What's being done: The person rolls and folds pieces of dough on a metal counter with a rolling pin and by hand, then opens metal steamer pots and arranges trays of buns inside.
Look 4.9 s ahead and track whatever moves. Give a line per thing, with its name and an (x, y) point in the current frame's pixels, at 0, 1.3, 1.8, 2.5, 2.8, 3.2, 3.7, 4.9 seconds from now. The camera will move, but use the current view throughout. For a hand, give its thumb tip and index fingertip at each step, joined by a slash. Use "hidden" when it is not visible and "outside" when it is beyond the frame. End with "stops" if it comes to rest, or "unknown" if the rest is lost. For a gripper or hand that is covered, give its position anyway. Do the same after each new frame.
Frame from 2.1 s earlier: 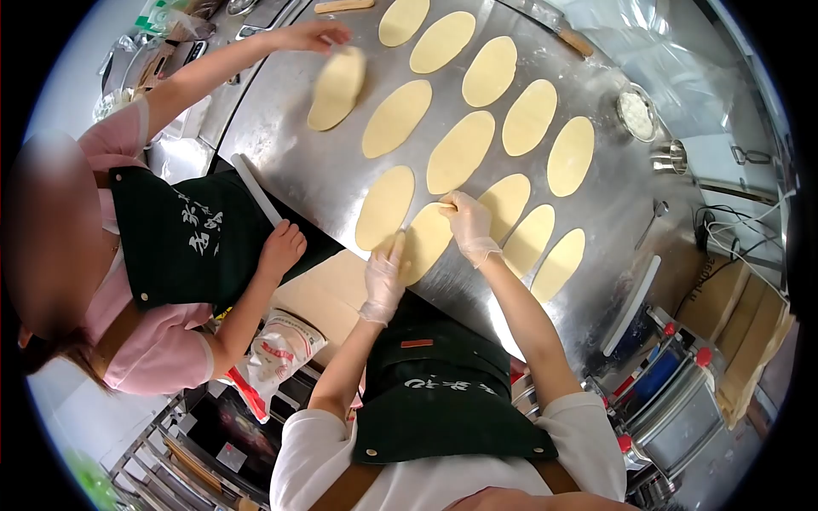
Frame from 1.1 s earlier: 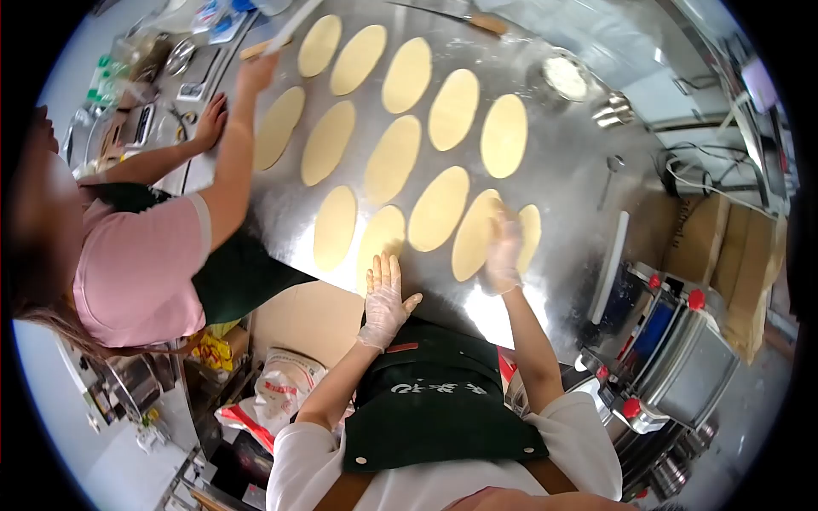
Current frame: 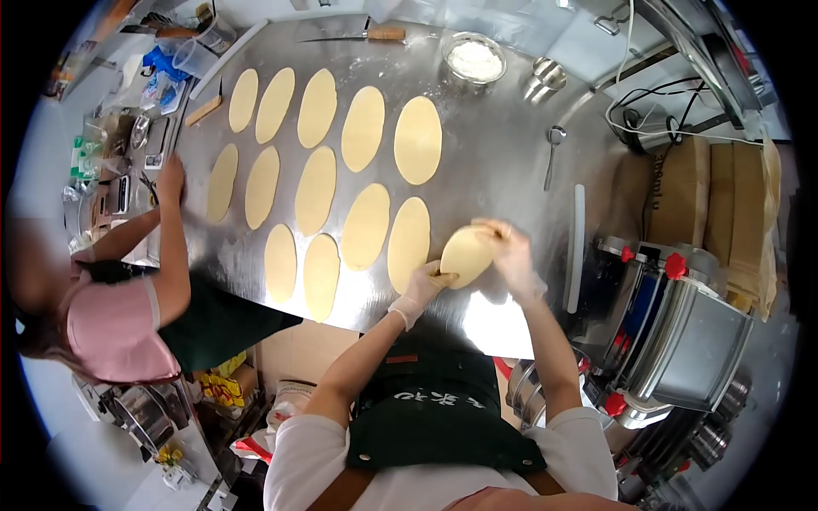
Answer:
flat oval dough piece: (467, 255) (467, 149) stops
left hand: (455, 273)/(454, 265) (433, 248)/(429, 236) (288, 321)/(283, 314) (339, 385)/(334, 372) (361, 417)/(358, 406) (345, 414)/(343, 407) (357, 395)/(357, 389) (403, 373)/(407, 359)
right hand: (481, 235)/(476, 221) (461, 188)/(478, 158) (501, 311)/(513, 287) (501, 333)/(507, 316) (509, 350)/(524, 331) (504, 355)/(524, 329) (507, 358)/(522, 333) (527, 330)/(532, 313)

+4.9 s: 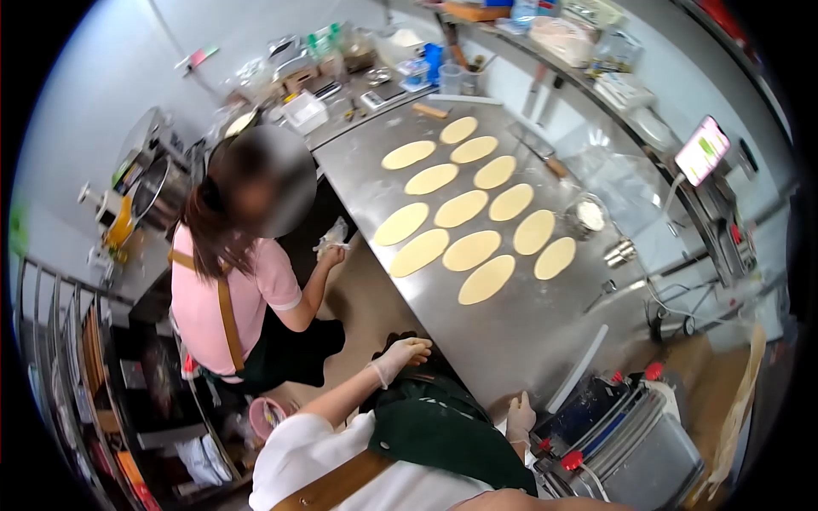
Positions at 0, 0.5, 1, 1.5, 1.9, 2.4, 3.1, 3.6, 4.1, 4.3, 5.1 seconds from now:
left hand: (424, 345)/(430, 344) (406, 329)/(414, 327) (407, 323)/(415, 321) (409, 321)/(417, 321) (409, 322)/(416, 321) (412, 322)/(418, 322) (413, 325)/(419, 324) (414, 326)/(420, 325) (417, 328)/(422, 327) (417, 329)/(422, 329) (445, 328)/(450, 328)
right hand: (515, 399)/(524, 393) (492, 381)/(499, 373) stops

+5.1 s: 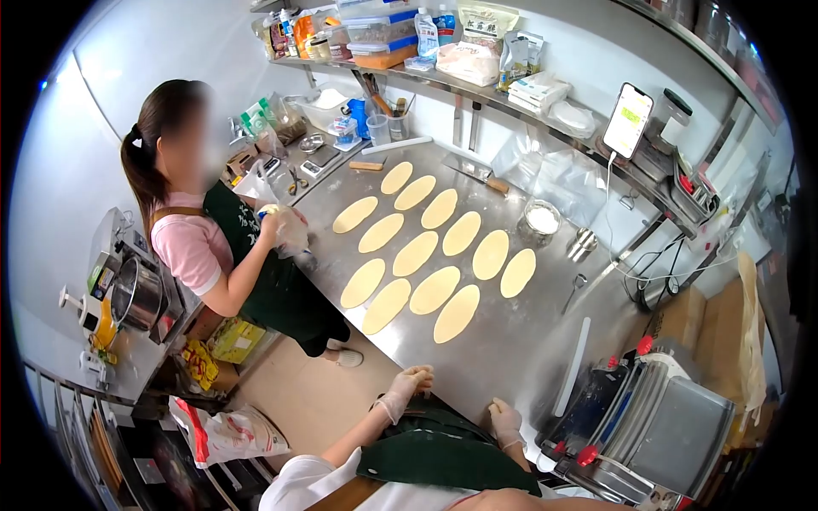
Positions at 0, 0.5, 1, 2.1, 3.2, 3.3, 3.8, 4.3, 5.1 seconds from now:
left hand: (426, 371)/(432, 369) (431, 373)/(436, 372) (493, 408)/(496, 382) (455, 454)/(466, 446) outside outside outside outside unknown
right hand: (491, 405)/(493, 400) (497, 400)/(494, 398) (529, 347)/(510, 336) (469, 390)/(506, 378) outside outside outside unknown

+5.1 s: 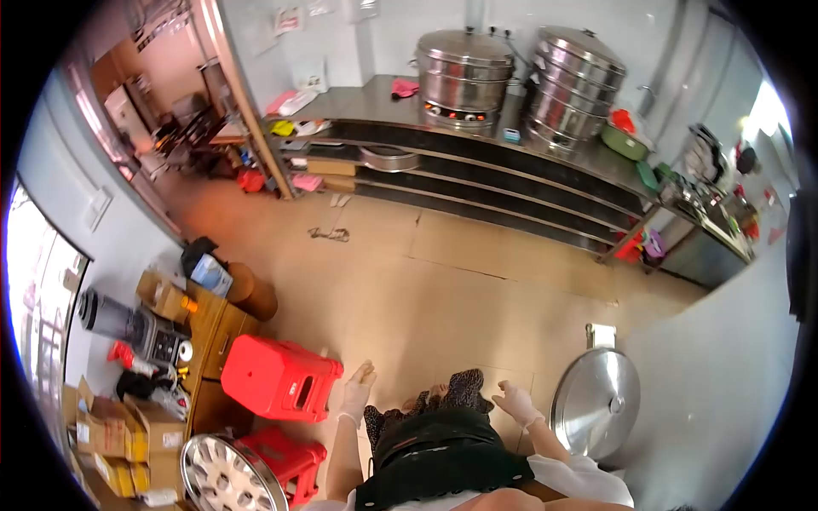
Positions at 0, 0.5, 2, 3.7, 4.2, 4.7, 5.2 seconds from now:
steamer tray of pale purple oblong buns: (230, 480) (230, 480) (230, 492) (235, 373) hidden hidden hidden
left hand: (374, 373)/(370, 362) (397, 486)/(390, 487) outside (293, 448)/(290, 446) (335, 326)/(339, 327) (408, 244)/(407, 246) (443, 173)/(444, 175)
right hand: (492, 397)/(501, 385) (481, 347)/(484, 337) (271, 474)/(274, 472) (279, 366)/(291, 371) (505, 294)/(516, 295) (589, 127)/(593, 123) (603, 38)/(612, 37)

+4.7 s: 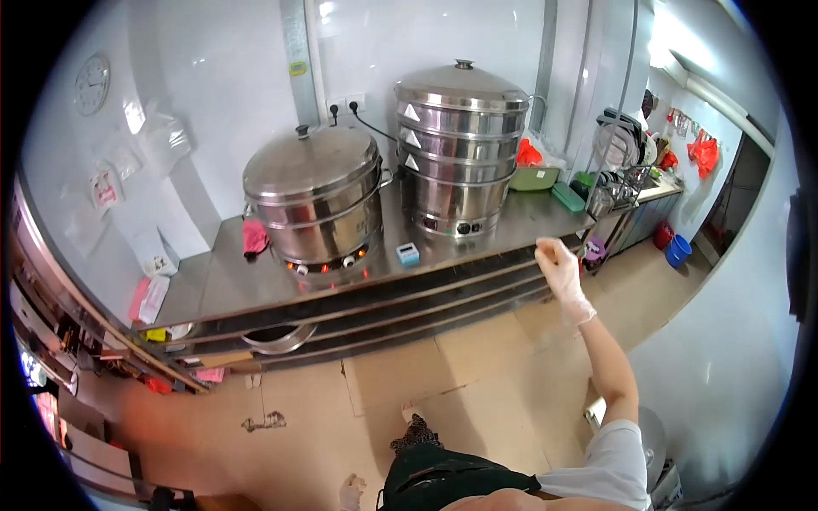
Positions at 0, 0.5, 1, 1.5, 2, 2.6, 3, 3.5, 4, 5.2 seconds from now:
large domed steel steamer lid: (461, 87) (461, 87) (458, 112) (462, 108) (525, 91) (589, 154) (632, 299) (639, 470) (620, 470) hidden
left hand: (359, 473)/(359, 469) (348, 352)/(350, 351) (408, 294)/(407, 297) (411, 284)/(411, 287) (415, 277)/(414, 280) (416, 272)/(414, 275) (426, 275)/(425, 277) (494, 324)/(492, 325) (515, 367)/(508, 366) (435, 257)/(420, 256)
right hand: (537, 253)/(541, 242) (497, 69)/(508, 61) (456, 63)/(461, 57) (465, 53)/(467, 51) (531, 48)/(534, 49) (606, 106)/(609, 104) (674, 263)/(682, 269) (666, 481)/(663, 492) (640, 468)/(648, 477) (612, 231)/(615, 228)

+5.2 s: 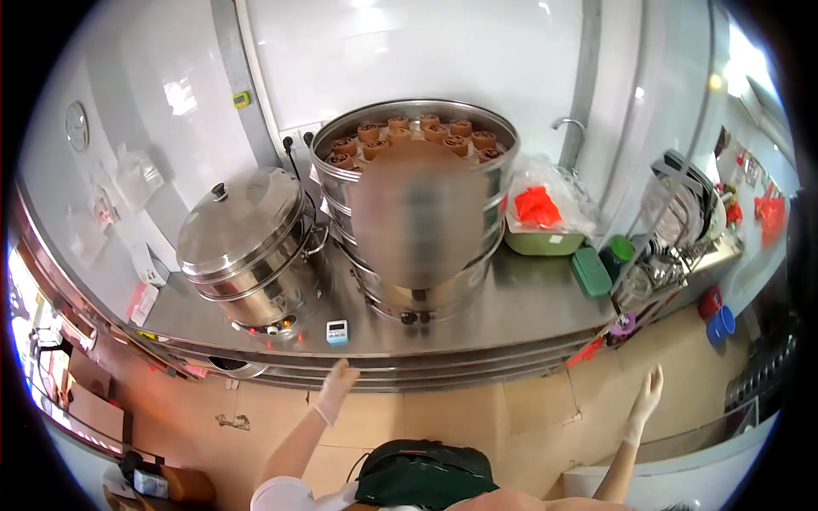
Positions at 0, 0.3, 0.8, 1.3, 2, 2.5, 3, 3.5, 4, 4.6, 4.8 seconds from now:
steamer tray of brown spiral buns: (414, 147) (414, 147) (417, 163) (417, 163) (421, 122) (417, 133) (240, 249) (175, 410) (183, 396) (169, 373) (170, 369)
left hand: (358, 373)/(348, 361) (318, 227)/(304, 220) (303, 152)/(322, 158) (308, 149)/(323, 154) (292, 80)/(311, 101) (291, 90)/(307, 110) (98, 260)/(123, 251) (107, 448)/(116, 437) (134, 436)/(143, 434) (132, 373)/(139, 372) (137, 363)/(143, 364)
right hand: (649, 373)/(657, 364) (581, 196)/(583, 189) (506, 114)/(497, 126) (494, 108)/(486, 117) (508, 80)/(498, 76) (510, 84)/(502, 73) (339, 160)/(330, 155) (193, 308)/(197, 310) (217, 322)/(222, 320) (208, 351)/(226, 344) (207, 354)/(228, 349)

